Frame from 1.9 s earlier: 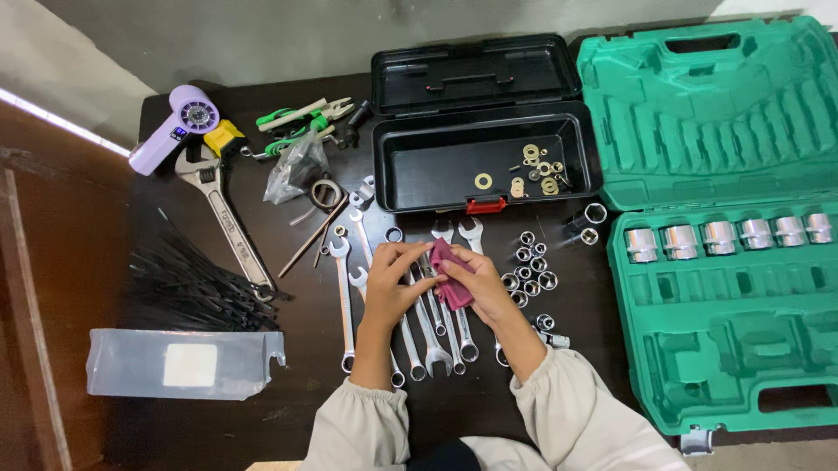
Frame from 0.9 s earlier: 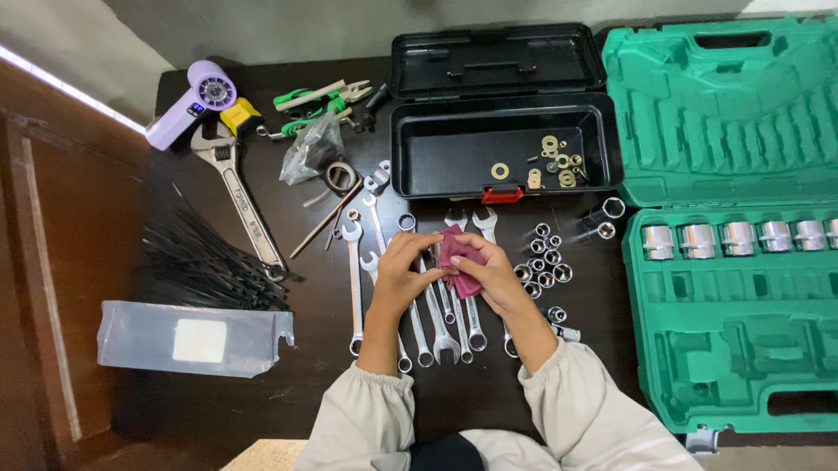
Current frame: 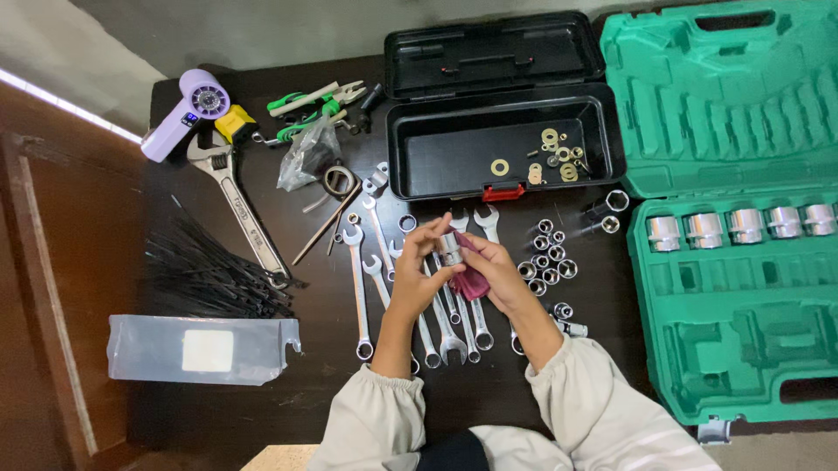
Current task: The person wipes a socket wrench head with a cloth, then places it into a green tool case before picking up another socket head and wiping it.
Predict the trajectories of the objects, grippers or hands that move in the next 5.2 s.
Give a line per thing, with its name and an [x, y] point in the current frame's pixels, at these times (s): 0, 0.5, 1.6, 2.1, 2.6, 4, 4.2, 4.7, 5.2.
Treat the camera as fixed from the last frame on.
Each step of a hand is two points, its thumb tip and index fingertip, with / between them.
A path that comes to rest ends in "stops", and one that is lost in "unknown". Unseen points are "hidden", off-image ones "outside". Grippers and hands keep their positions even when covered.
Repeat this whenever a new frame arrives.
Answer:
pink cloth: [469, 268] [472, 264] [473, 252] [466, 264] [466, 262] [476, 269] [472, 268] [470, 266] [478, 265]
left hand: [464, 268]/[436, 235] [451, 261]/[435, 228] [441, 249]/[425, 221] [450, 262]/[446, 231] [454, 265]/[453, 236] stops
right hand: [464, 250]/[450, 239] [475, 240]/[455, 236] [499, 234]/[463, 234] [463, 253]/[454, 235] [471, 246]/[452, 241] [481, 240]/[460, 249] [469, 250]/[451, 237] [467, 247]/[449, 234] [476, 239]/[456, 240]

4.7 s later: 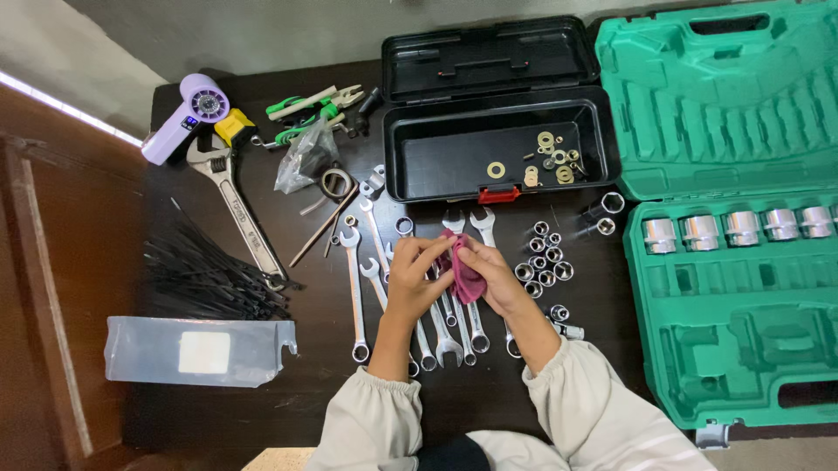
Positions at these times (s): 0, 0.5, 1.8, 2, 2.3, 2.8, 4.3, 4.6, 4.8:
chrome socket: [449, 254] [455, 254] [439, 248] [439, 248] [441, 249] [445, 254] [442, 245] [448, 245] [440, 238]
left hand: [452, 269]/[452, 238] [455, 270]/[448, 240] [445, 262]/[439, 234] [446, 261]/[433, 239] [445, 261]/[432, 240] [457, 271]/[445, 231] [450, 265]/[431, 241] [452, 264]/[436, 230] [448, 256]/[425, 226]

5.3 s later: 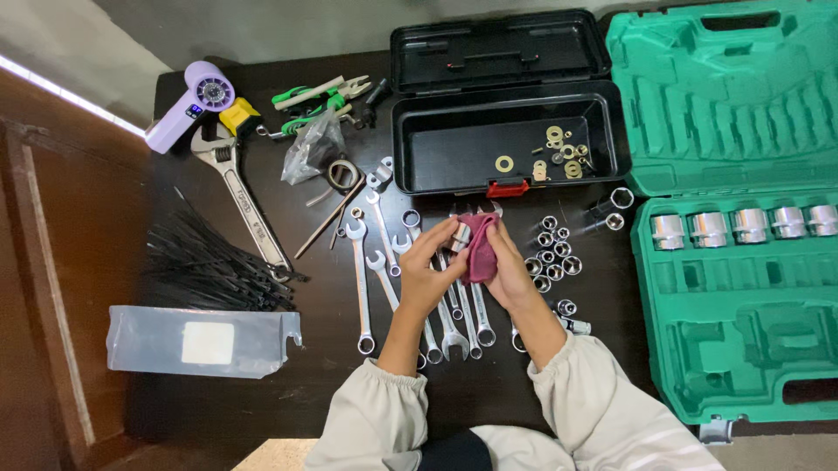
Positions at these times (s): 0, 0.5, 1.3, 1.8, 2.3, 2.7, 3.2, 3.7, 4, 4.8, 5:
pink cloth: [481, 247] [460, 256] [453, 269] [461, 282] [449, 278] [458, 265] [452, 265] [445, 268] [472, 262] [481, 259] [481, 259]
chrome socket: [460, 237] [439, 235] [436, 243] [437, 249] [431, 245] [436, 239] [427, 250] [427, 240] [443, 238] stops
left hand: [466, 252]/[454, 221] [432, 241]/[425, 226] [438, 249]/[430, 223] [444, 264]/[420, 241] [434, 252]/[425, 238] [446, 254]/[425, 243] [443, 260]/[410, 263] [428, 243]/[421, 238] [448, 251]/[431, 243] [459, 254]/[436, 234] [459, 254]/[434, 236]
right hand: [493, 226]/[477, 213] [458, 263]/[454, 235] [451, 278]/[439, 259] [468, 284]/[449, 275] [450, 288]/[437, 272] [457, 275]/[449, 258] [444, 277]/[441, 246] [439, 278]/[433, 257] [474, 269]/[464, 244] [489, 266]/[465, 248] [490, 266]/[467, 247]

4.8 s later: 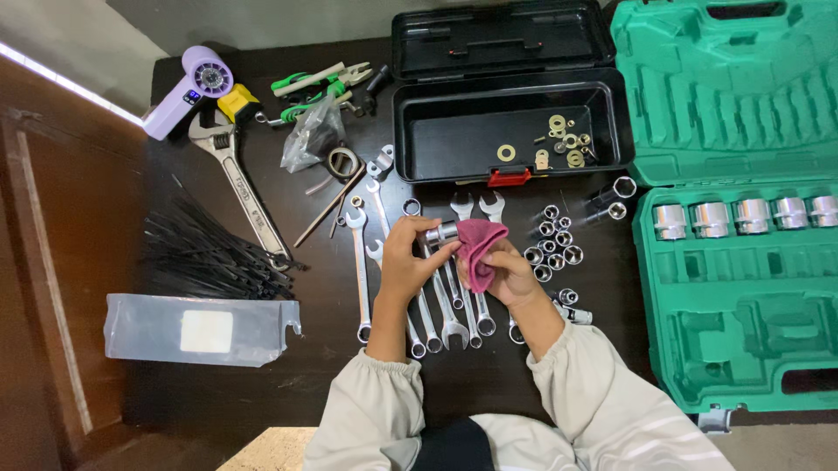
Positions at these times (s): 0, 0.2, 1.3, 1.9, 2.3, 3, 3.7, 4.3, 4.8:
pink cloth: [479, 250] [480, 250] [467, 250] [443, 260] [450, 244] [572, 221] [603, 230] stops
chrome socket: [443, 233] [442, 234] [428, 221] [418, 223] [430, 217] [441, 213] [631, 282] [673, 235] [707, 227]
left hand: [457, 245]/[434, 224] [458, 245]/[433, 227] [416, 220]/[418, 218] [425, 219]/[423, 221] [429, 223]/[435, 214] [435, 218]/[438, 220] [635, 300]/[640, 285] [691, 244]/[697, 234] [736, 223]/[743, 217]
right hand: [487, 258]/[464, 239] [489, 257]/[465, 238] [475, 262]/[462, 237] [437, 269]/[437, 235] [443, 260]/[451, 221] [569, 252]/[616, 214] [671, 283]/[654, 259] [694, 262]/[717, 224] [738, 248]/[768, 200]

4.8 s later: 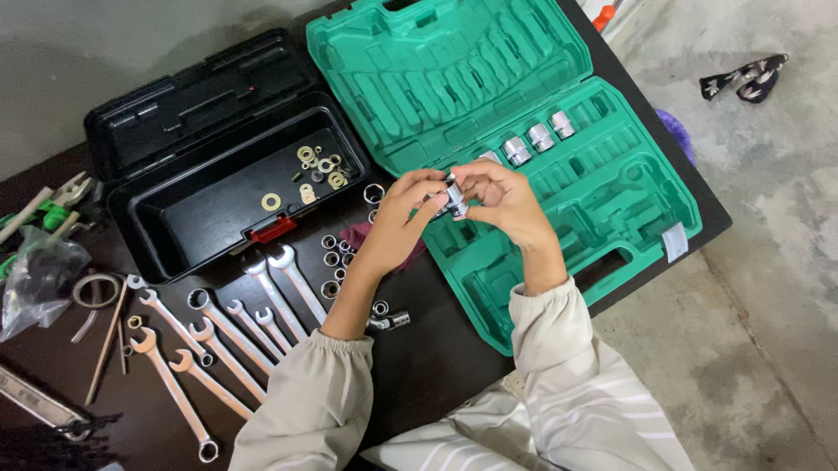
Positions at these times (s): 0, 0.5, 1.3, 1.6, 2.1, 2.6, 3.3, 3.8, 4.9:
chrome socket: [454, 199] [452, 217] [518, 146] [588, 117] stops
left hand: [441, 200]/[447, 192] [451, 214]/[447, 206] [542, 147]/[534, 129] [613, 116]/[615, 93] [617, 102]/[619, 88] [612, 106]/[630, 72] [613, 119]/[640, 77] [367, 235]/[383, 208] [157, 372]/[133, 357]
right hand: [463, 214]/[456, 171] [466, 233]/[459, 203] [549, 155]/[549, 120] [621, 120]/[634, 92] [629, 115]/[636, 86] [616, 113]/[627, 85] [611, 113]/[660, 76] [574, 127]/[625, 90] [245, 380]/[214, 382]

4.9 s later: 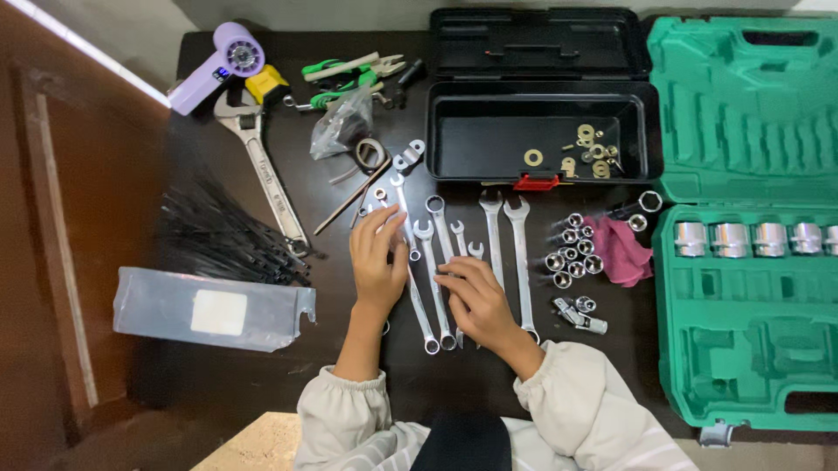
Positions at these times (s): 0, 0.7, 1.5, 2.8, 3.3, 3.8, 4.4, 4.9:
pink cloth: [619, 250] [619, 250] [619, 250] [594, 237] [594, 257] [596, 264] [611, 267] [493, 239]
chrome socket: [555, 262] [555, 262] [555, 262] [555, 262] [525, 261] [513, 239] [506, 232] [465, 231]
left hand: [399, 239]/[401, 217] [420, 239]/[428, 227] [425, 248]/[435, 232] [556, 283]/[558, 229] [546, 274]/[545, 250] [517, 242]/[510, 231] [493, 220]/[501, 229] [465, 235]/[470, 211]
right hand: [455, 291]/[440, 277] [453, 291]/[445, 288] [572, 239]/[560, 227] [600, 256]/[604, 224] [591, 267]/[602, 240] [617, 267]/[608, 246] [647, 274]/[628, 242] [507, 255]/[517, 224]

